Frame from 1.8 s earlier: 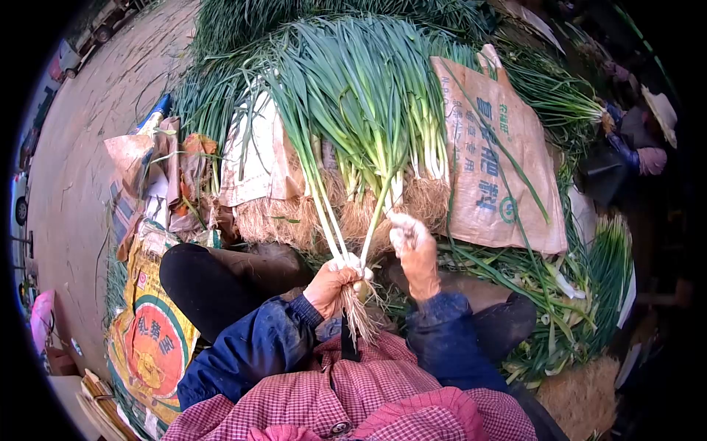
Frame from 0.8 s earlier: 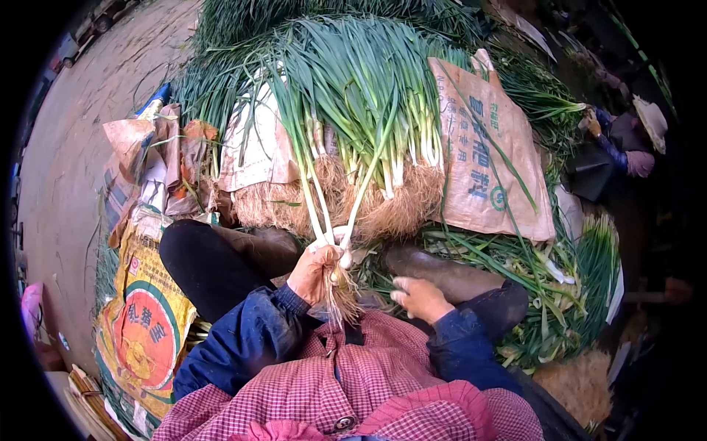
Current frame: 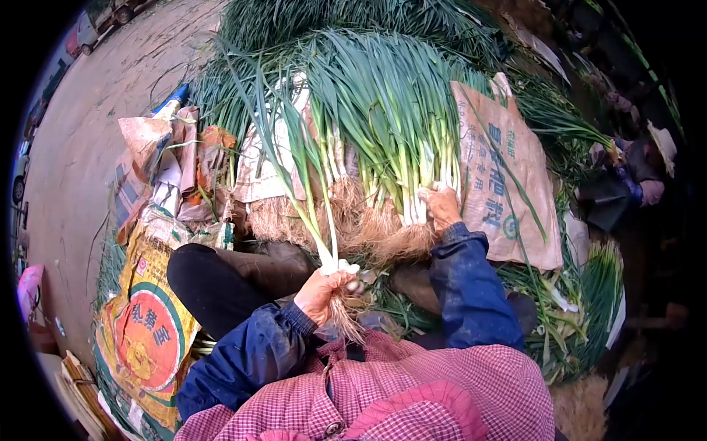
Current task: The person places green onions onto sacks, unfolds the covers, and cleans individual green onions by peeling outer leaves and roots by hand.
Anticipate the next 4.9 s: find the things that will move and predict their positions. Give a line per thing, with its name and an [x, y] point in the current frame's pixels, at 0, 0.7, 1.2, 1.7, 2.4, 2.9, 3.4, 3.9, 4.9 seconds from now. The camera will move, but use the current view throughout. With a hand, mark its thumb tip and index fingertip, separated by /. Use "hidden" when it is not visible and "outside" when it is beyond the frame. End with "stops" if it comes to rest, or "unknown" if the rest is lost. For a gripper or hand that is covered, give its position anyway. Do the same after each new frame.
bunch of green onions: [309, 198] [348, 226] [341, 226] [343, 223] [344, 226] [340, 226] [336, 222] [350, 220] [348, 233]
left hand: [352, 268]/[352, 268] [373, 299]/[383, 285] [360, 290]/[371, 277] [365, 291]/[374, 276] [372, 288]/[373, 280] [363, 286]/[367, 280] [353, 285]/[361, 274] [360, 290]/[367, 285] [371, 303]/[373, 298]
right hand: [420, 191]/[423, 186] [403, 223]/[392, 220] [467, 231]/[452, 229] [494, 255]/[473, 240] [375, 278]/[381, 276] [372, 297]/[370, 296] [407, 277]/[401, 276] [405, 281]/[398, 278] [369, 265]/[374, 267]

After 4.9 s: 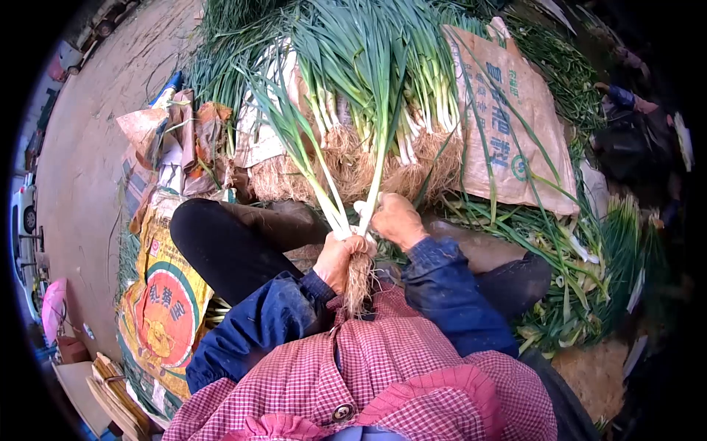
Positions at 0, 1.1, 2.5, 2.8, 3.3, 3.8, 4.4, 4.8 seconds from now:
bunch of green onions: [335, 174] [313, 166] [310, 170] [307, 167] [294, 163] [300, 170] [294, 175] [294, 173]
single thick green onion: hidden [374, 145] [346, 147] [337, 152] [330, 141] [337, 148] [331, 154] [405, 137]
left hand: [365, 246]/[367, 241] [364, 234]/[367, 220] [367, 239]/[359, 224] [361, 240]/[354, 227] [328, 241]/[336, 222] [341, 238]/[347, 216] [344, 242]/[343, 221] [347, 241]/[348, 230]
right hand: [362, 206]/[370, 210] [367, 191]/[382, 182] [383, 157]/[389, 148] [333, 168]/[337, 158] [340, 150]/[333, 149] [340, 167]/[349, 156] [338, 157]/[340, 151] [391, 163]/[389, 157]

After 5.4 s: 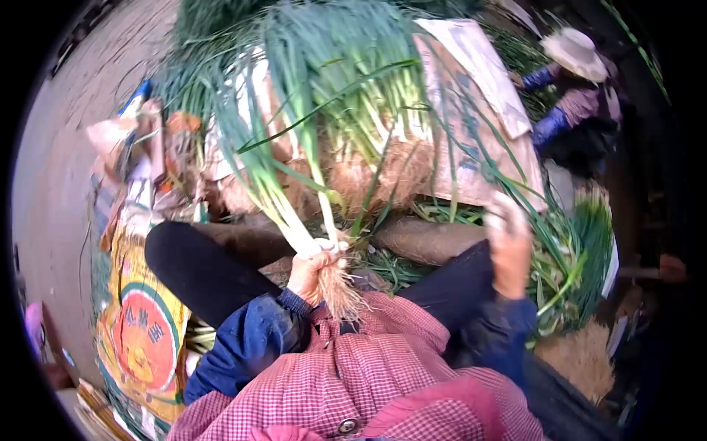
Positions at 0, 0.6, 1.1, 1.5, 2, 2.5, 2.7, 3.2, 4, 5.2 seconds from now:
bunch of green onions: [279, 193] [306, 179] [278, 201] [276, 200] [278, 201] [250, 181] [258, 167] [258, 184] [270, 190] [266, 180]
left hand: [333, 258]/[336, 246] [339, 254]/[345, 239] [324, 264]/[332, 251] [332, 265]/[331, 253] [332, 260]/[329, 250] [287, 254]/[298, 213] [296, 250]/[301, 244] [328, 248]/[328, 232] [321, 248]/[329, 242] [314, 236]/[311, 247]
right hand: [490, 220]/[499, 199] [445, 222]/[436, 200] [350, 194]/[343, 199] [319, 218]/[329, 217] [338, 239]/[339, 211] [387, 252]/[378, 249] [367, 212]/[373, 196] [327, 190]/[338, 194] [334, 182]/[329, 186] [389, 194]/[403, 185]

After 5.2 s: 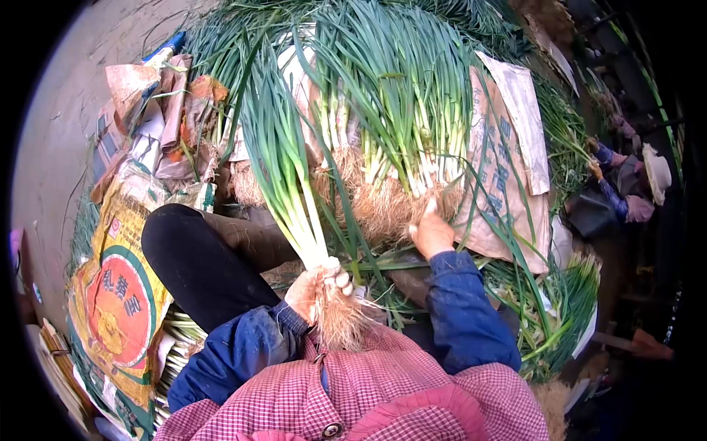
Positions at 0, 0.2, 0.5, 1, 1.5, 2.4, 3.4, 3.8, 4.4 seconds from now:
bunch of green onions: [293, 190] [299, 192] [291, 187] [288, 188] [279, 197] [289, 197] [282, 190] [284, 189] [291, 193]
left hand: [332, 264]/[326, 275] [345, 273]/[349, 263] [344, 273]/[349, 262] [336, 267]/[341, 252] [327, 266]/[332, 259] [329, 274]/[334, 259] [333, 268]/[333, 248] [333, 269]/[336, 251] [327, 269]/[334, 252]
right hand: [411, 229]/[426, 223] [405, 222]/[417, 216] [391, 202]/[408, 199] [362, 215]/[372, 194] [319, 235]/[319, 238] [362, 257]/[372, 254] [354, 217]/[364, 223] [353, 206]/[361, 204] [339, 186]/[335, 191]

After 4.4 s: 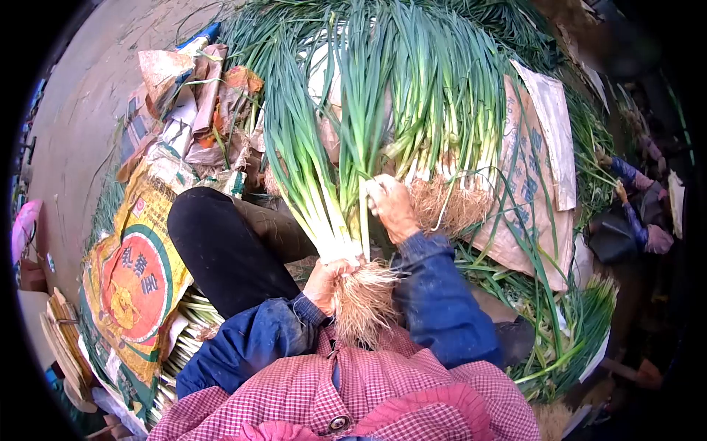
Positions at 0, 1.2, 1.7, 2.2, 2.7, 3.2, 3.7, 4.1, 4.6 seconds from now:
bunch of green onions: [323, 187] [315, 190] [326, 196] [330, 197] [322, 195] [330, 194] [331, 199] stops
left hand: [351, 266]/[360, 249] [356, 274]/[356, 257] [362, 263]/[361, 256] [357, 266]/[361, 257] [348, 265]/[360, 251] [330, 270]/[358, 265] [331, 263]/[361, 258] [338, 268]/[361, 265] [355, 271]/[367, 260]
right hand: [370, 184]/[366, 189] [338, 193]/[352, 185] [362, 218]/[367, 201] [377, 224]/[382, 213] [459, 262]/[446, 258] [363, 217]/[361, 219] [415, 239]/[413, 250] [377, 265]/[377, 259] [517, 291]/[523, 280]

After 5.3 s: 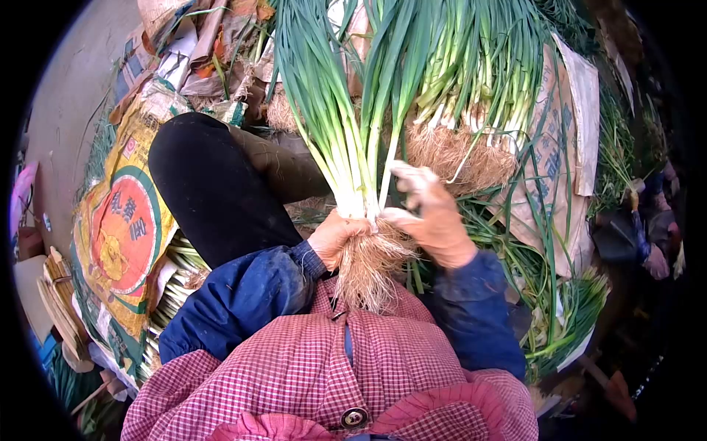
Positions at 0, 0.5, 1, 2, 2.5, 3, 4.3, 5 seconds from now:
bunch of green onions: [347, 143] [344, 142] [343, 144] [337, 91] [357, 107] [357, 136] [346, 127] [358, 129]
left hand: [371, 229]/[378, 210] [368, 232]/[372, 209] [358, 245]/[377, 214] [336, 212]/[358, 195] [382, 224]/[404, 200] [387, 232]/[392, 212] [375, 228]/[387, 204] [372, 229]/[383, 209]
right hand: [389, 211]/[396, 172] [362, 205]/[365, 185] [393, 173]/[388, 174] [498, 187]/[513, 166] [461, 148]/[457, 147] [435, 177]/[436, 189] [403, 146]/[410, 142] [420, 134]/[416, 138]

